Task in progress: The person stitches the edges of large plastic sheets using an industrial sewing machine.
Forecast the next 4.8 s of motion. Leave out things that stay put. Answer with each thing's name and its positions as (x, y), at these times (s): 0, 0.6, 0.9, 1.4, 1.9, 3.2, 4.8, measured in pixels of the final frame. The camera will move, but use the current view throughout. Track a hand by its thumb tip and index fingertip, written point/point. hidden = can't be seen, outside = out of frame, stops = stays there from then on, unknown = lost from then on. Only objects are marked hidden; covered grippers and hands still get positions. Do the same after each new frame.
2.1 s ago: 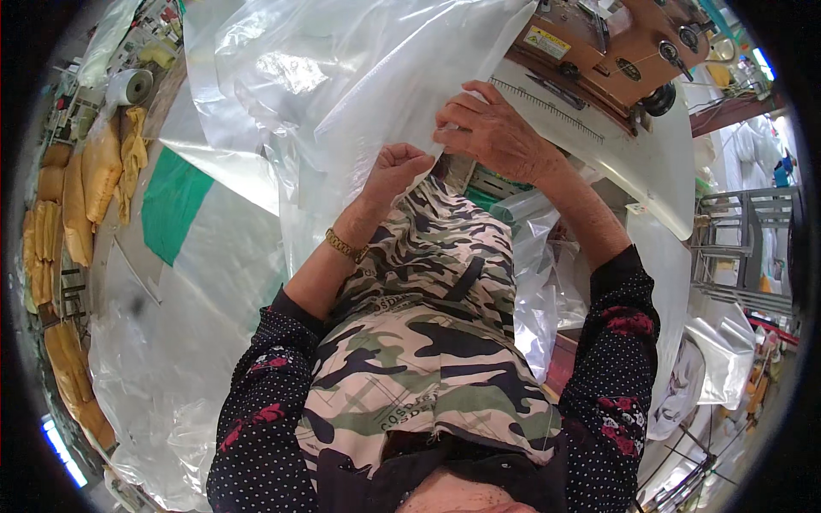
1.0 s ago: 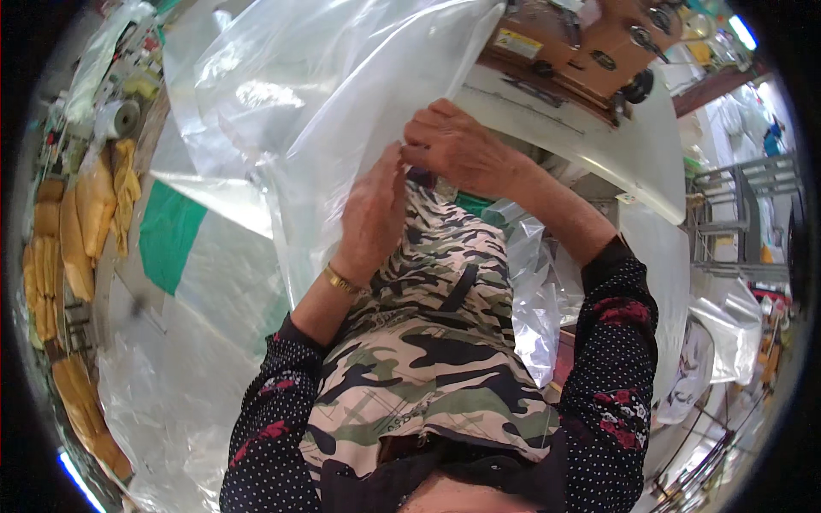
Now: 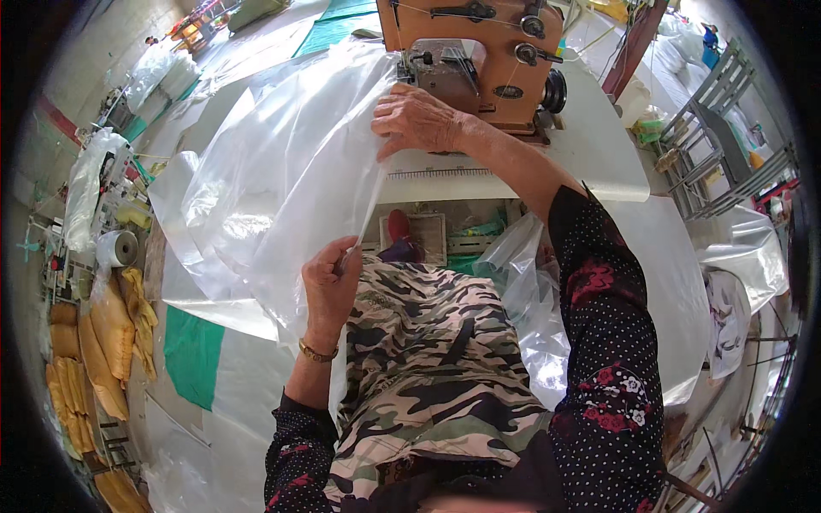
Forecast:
large translucent plastic sheet: (276, 192) (304, 178) (303, 181) (299, 173) (291, 157) (289, 150) (295, 165)
left hand: (356, 251)/(355, 241) (422, 262)/(425, 244) (414, 256)/(419, 239) (407, 220)/(412, 207) (400, 140)/(398, 131) (393, 128)/(389, 126) (328, 140)/(320, 142)
right hand: (381, 161)/(390, 134) (401, 124)/(403, 105) (402, 119)/(401, 104) (403, 116)/(402, 103) (407, 117)/(400, 99) (407, 119)/(400, 98) outside

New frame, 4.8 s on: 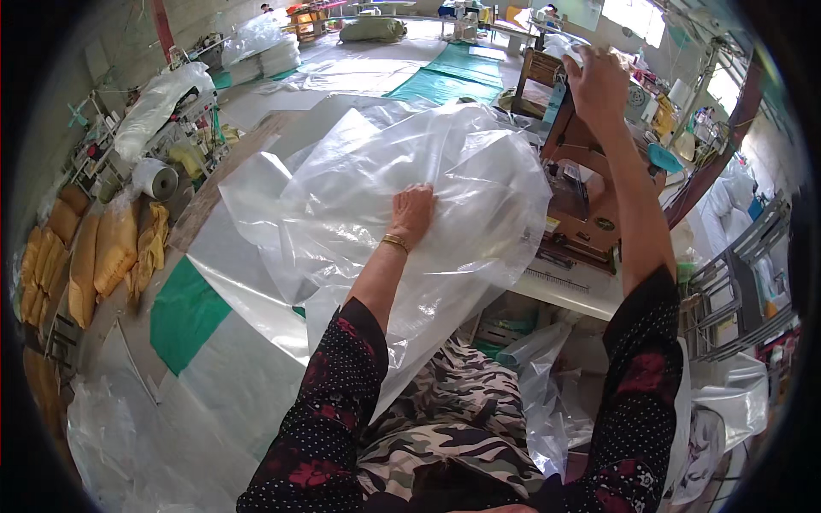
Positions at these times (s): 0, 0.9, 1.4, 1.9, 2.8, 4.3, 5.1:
large translucent plastic sheet: (398, 205) (395, 208) (380, 235) (375, 250) (402, 266) (301, 209) (391, 258)
left hand: (437, 198)/(428, 196) (427, 199)/(420, 200) (375, 273)/(367, 278) (317, 217)/(307, 220) (410, 300)/(384, 286) (289, 236)/(286, 235) (507, 160)/(526, 145)
right hand: (568, 59)/(576, 53) (566, 64)/(577, 61) (567, 121)/(573, 114) (436, 295)/(452, 304) (554, 324)/(534, 351) (464, 310)/(455, 332) (485, 299)/(475, 317)

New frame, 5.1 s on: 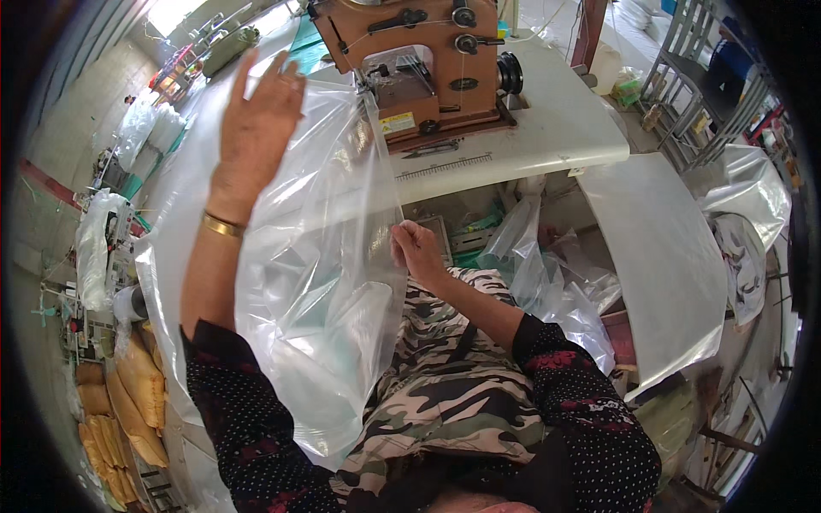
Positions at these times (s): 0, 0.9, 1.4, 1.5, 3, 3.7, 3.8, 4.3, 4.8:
large translucent plastic sheet: (289, 244) (266, 242) (260, 246) (261, 245) (258, 227) (263, 226) (261, 224) stops
left hand: (297, 106)/(304, 81) (364, 199)/(362, 203) (362, 193)/(366, 197) (363, 193)/(366, 198) (359, 211)/(358, 195) (367, 202)/(358, 181) (368, 196)/(361, 182) (359, 184)/(357, 181) (352, 197)/(350, 167)
right hand: (394, 226)/(398, 246) (371, 225)/(383, 237) (363, 249)/(368, 244) (362, 249)/(368, 244) (368, 138)/(367, 134) (380, 124)/(365, 122) (381, 122)/(367, 121) (371, 119)/(367, 115) (369, 117)/(366, 114)

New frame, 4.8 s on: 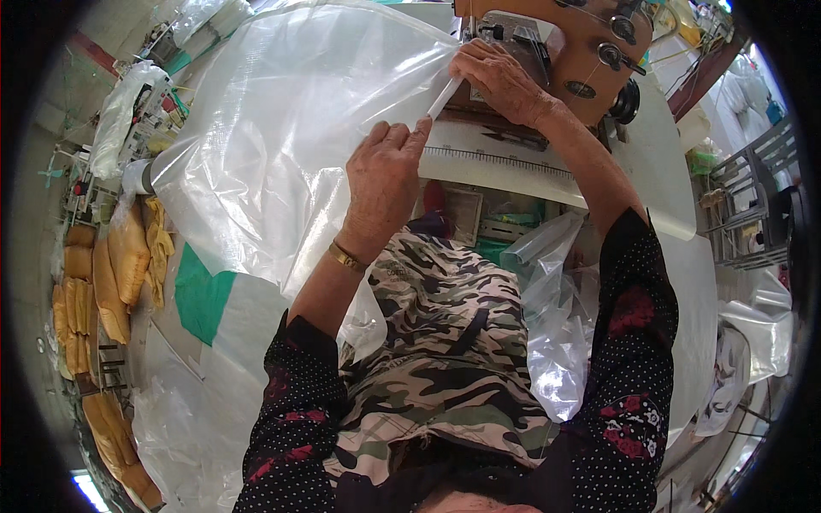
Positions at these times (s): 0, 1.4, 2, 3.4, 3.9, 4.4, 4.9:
large translucent plastic sheet: (295, 141) (292, 160) (283, 152) (284, 141) (288, 152) stops
left hand: (412, 154)/(423, 120) (435, 142)/(427, 122) (430, 132)/(413, 104) (425, 124)/(415, 119) (426, 168)/(429, 157) (419, 172)/(430, 135) (424, 161)/(422, 135)
right hand: (463, 73)/(460, 69) (469, 78)/(454, 76) (450, 79)/(454, 72) (380, 134)/(381, 125) (461, 95)/(458, 85) (452, 94)/(454, 88) (460, 84)/(454, 78)

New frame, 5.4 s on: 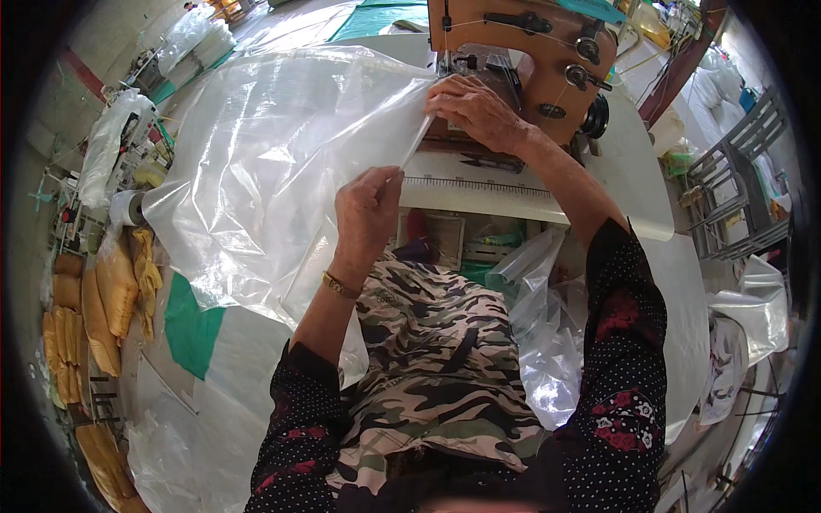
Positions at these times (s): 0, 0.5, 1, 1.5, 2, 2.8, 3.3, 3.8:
left hand: (398, 178)/(396, 175) (382, 165)/(389, 150) (403, 185)/(405, 161) (422, 196)/(423, 172) (421, 197)/(424, 173) (426, 194)/(431, 172) (433, 170)/(437, 155) (438, 134)/(419, 113)
right hand: (438, 114)/(430, 108) (432, 107)/(430, 102) (432, 107)/(431, 99) (456, 112)/(451, 93) (451, 106)/(443, 83) (455, 78)/(463, 63) (478, 154)/(483, 144) (474, 153)/(480, 147)

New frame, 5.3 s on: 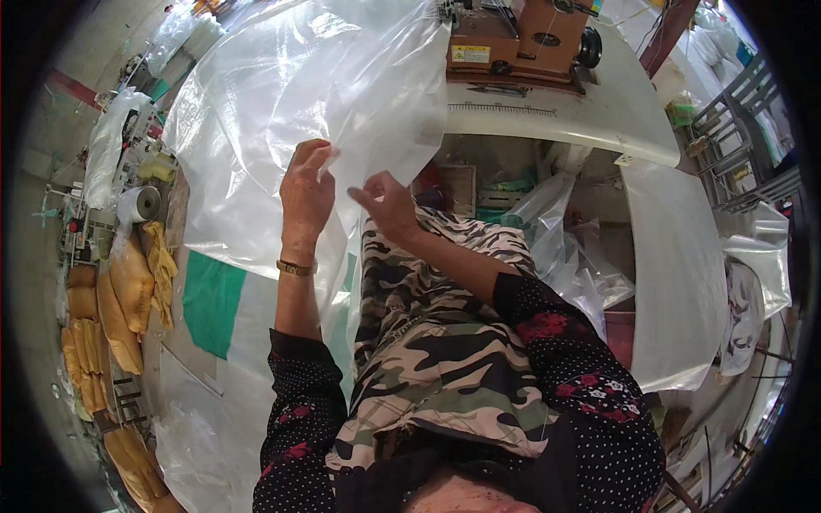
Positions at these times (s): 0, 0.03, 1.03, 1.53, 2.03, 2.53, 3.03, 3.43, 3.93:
large translucent plastic sheet: (301, 128) (301, 128) (305, 148) (310, 138) (371, 57) (299, 137) (308, 191) (304, 185) (294, 147)
left hand: (327, 166)/(331, 147) (331, 166)/(333, 147) (409, 182)/(410, 179) (397, 186)/(395, 190) (452, 126)/(462, 116) (392, 204)/(397, 195) (397, 197)/(400, 185) (401, 194)/(403, 179) (391, 192)/(394, 167)
right hand: (355, 187)/(371, 189) (357, 188)/(371, 190) (401, 248)/(410, 247) (385, 260)/(387, 245) (337, 151)/(331, 143) (373, 220)/(364, 211) (419, 156)/(411, 150) (422, 172)/(413, 169) (406, 154)/(411, 144)

